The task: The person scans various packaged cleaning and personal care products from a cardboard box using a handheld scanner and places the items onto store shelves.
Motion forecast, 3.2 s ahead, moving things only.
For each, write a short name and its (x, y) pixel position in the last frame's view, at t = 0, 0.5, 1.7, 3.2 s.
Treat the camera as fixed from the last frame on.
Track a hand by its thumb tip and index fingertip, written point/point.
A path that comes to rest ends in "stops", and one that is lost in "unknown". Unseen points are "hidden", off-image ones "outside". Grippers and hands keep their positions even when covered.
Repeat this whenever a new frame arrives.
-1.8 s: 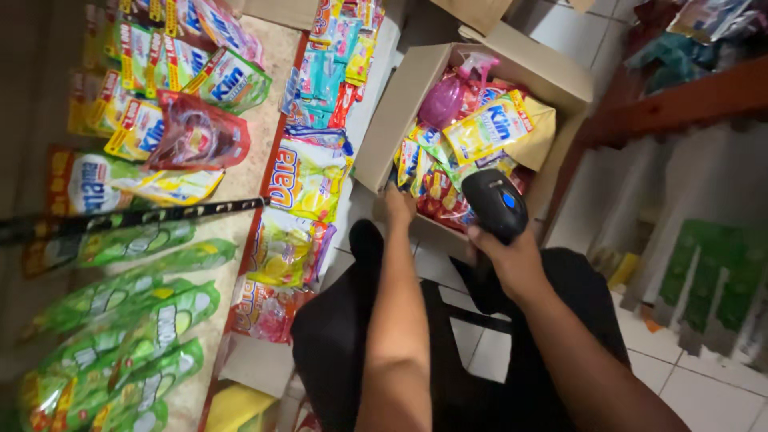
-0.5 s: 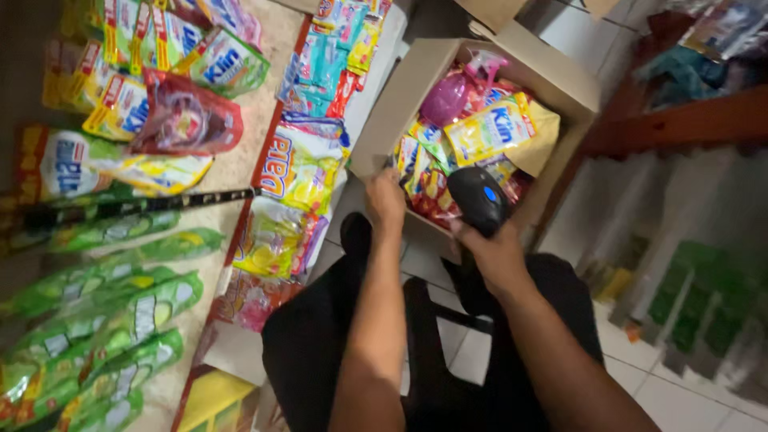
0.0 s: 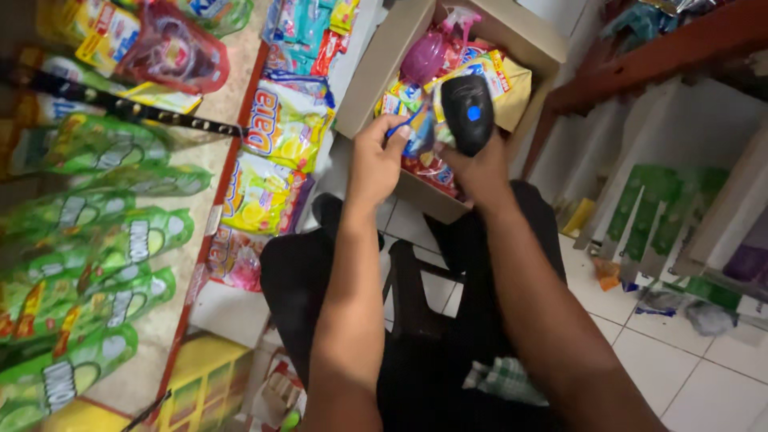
black handheld barcode scanner: (467, 114) (433, 152) outside outside
blue Klin refill pouch: (409, 130) (362, 185) outside outside
left hand: (408, 128)/(409, 122) (353, 184)/(358, 156) outside outside
right hand: (437, 146)/(451, 121) (406, 199)/(412, 182) outside outside

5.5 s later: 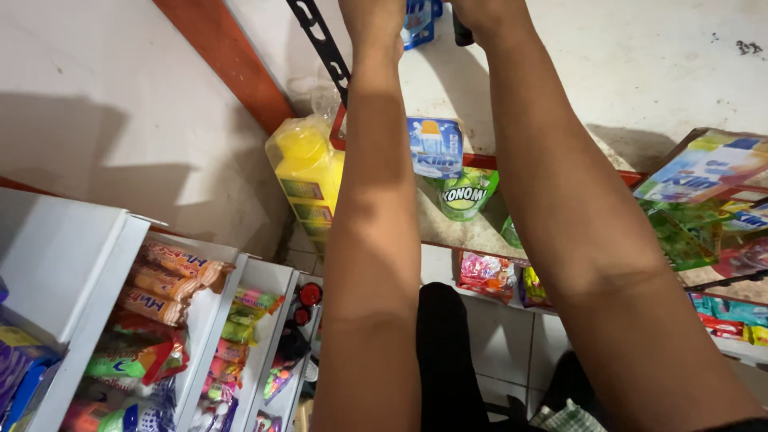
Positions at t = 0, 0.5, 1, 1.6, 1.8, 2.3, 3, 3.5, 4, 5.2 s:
blue Klin refill pouch: hidden (424, 13) (550, 6) stops
small yellow and white Klin pouch: hidden hidden hidden (705, 413) (705, 413) (705, 413) (680, 400) outside outside outside

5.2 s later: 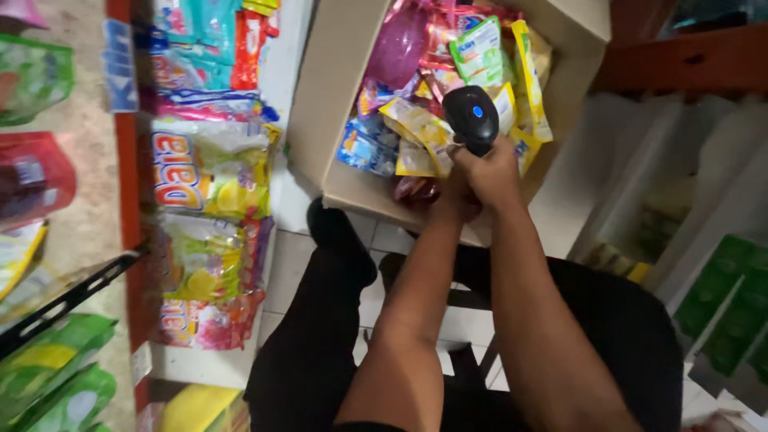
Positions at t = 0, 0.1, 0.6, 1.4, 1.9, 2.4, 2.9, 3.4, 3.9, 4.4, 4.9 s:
black handheld barcode scanner: (472, 118) (469, 127) (450, 111) (441, 123) (434, 149) (428, 138) (448, 203) outside outside outside outside
blue Klin refill pouch: (366, 145) (366, 145) (366, 145) (357, 144) (362, 151) (379, 132) hidden hidden hidden hidden hidden
small yellow and white Klin pouch: (414, 124) (414, 124) (400, 122) (426, 170) (426, 170) (426, 170) (426, 170) (426, 170) hidden hidden hidden
left hand: (493, 170)/(489, 153) (495, 185)/(490, 166) (402, 164)/(411, 169) (389, 147)/(362, 119) (373, 161)/(340, 157) (375, 159)/(354, 138) (362, 277)/(275, 212) outside outside outside unknown
right hand: (456, 153)/(460, 142) (456, 154)/(457, 140) (436, 143)/(437, 127) (441, 151)/(438, 146) (435, 172)/(433, 170) (428, 169)/(431, 164) (426, 264)/(430, 216) outside outside outside outside

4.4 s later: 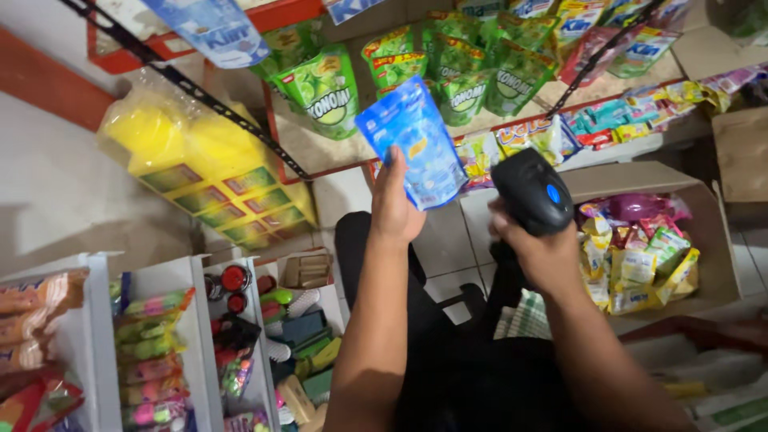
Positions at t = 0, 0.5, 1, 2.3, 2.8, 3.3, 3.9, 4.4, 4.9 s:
black handheld barcode scanner: (533, 192) (495, 235) (499, 238) (481, 158) outside outside outside outside outside
blue Klin refill pouch: (412, 144) (426, 104) (435, 103) (400, 100) outside outside outside outside outside
left hand: (396, 150)/(415, 128) (385, 110)/(445, 85) (403, 109)/(463, 91) (424, 133)/(374, 67) outside outside outside outside outside
right hand: (496, 223)/(503, 193) (476, 274)/(480, 259) (482, 275)/(483, 258) (437, 184)/(450, 147) (339, 6)/outside outside outside outside outside

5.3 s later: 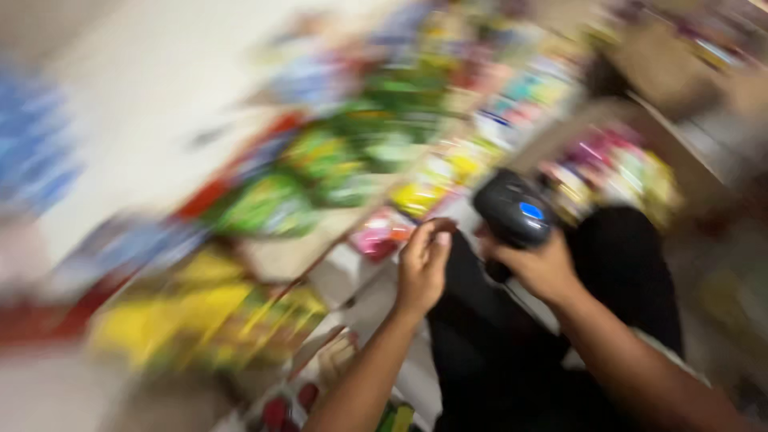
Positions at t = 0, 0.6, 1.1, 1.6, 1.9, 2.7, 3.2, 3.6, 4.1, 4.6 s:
black handheld barcode scanner: (514, 211) (612, 202) (573, 198) (580, 209) (585, 211) (642, 165) (531, 195) (450, 219) (397, 305) (399, 304)
blue Klin refill pouch: hidden (554, 174) (522, 197) (523, 198) (523, 199) (597, 153) (462, 206) (340, 235) (264, 269) (256, 263)
left hand: (450, 236)/(455, 221) (552, 186)/(553, 187) (530, 200)/(521, 200) (527, 205)/(517, 205) (528, 198)/(517, 195) (580, 173)/(574, 152) (466, 242)/(480, 231) (337, 261)/(361, 218) (262, 314)/(287, 248) (253, 309)/(285, 244)
right hand: (488, 245)/(486, 227) (590, 209)/(590, 207) (560, 205)/(560, 206) (565, 216)/(566, 216) (569, 216)/(570, 217) (603, 186)/(619, 156) (501, 230)/(503, 186) (433, 252)/(431, 232) (406, 341)/(394, 318) (402, 341)/(396, 320)

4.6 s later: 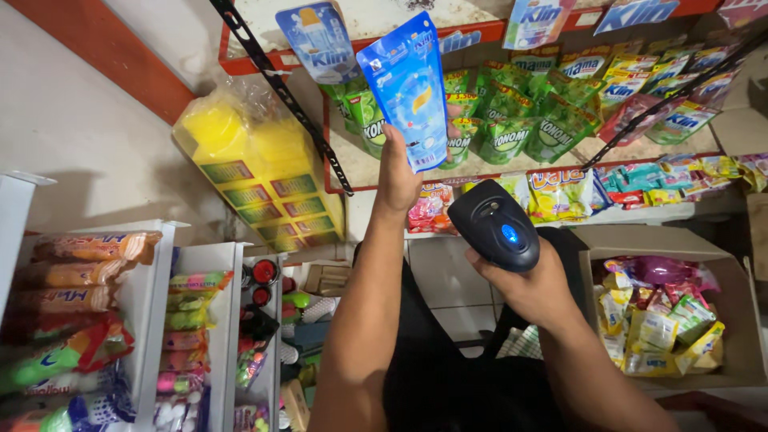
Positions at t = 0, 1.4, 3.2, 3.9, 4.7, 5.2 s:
black handheld barcode scanner: (494, 226) outside outside (694, 323) (714, 321) (719, 332)
blue Klin refill pouch: (408, 94) outside outside hidden hidden hidden
small yellow and white Klin pouch: (613, 298) (613, 298) (613, 298) (613, 298) (613, 298) (605, 279)
left hand: (383, 126)/(438, 99) outside outside (540, 223)/(545, 221) (644, 290)/(629, 284) (601, 287)/(589, 274)
right hand: (474, 261)/(478, 240) outside outside (644, 324)/(653, 317) (690, 308)/(689, 312) (691, 322)/(693, 325)

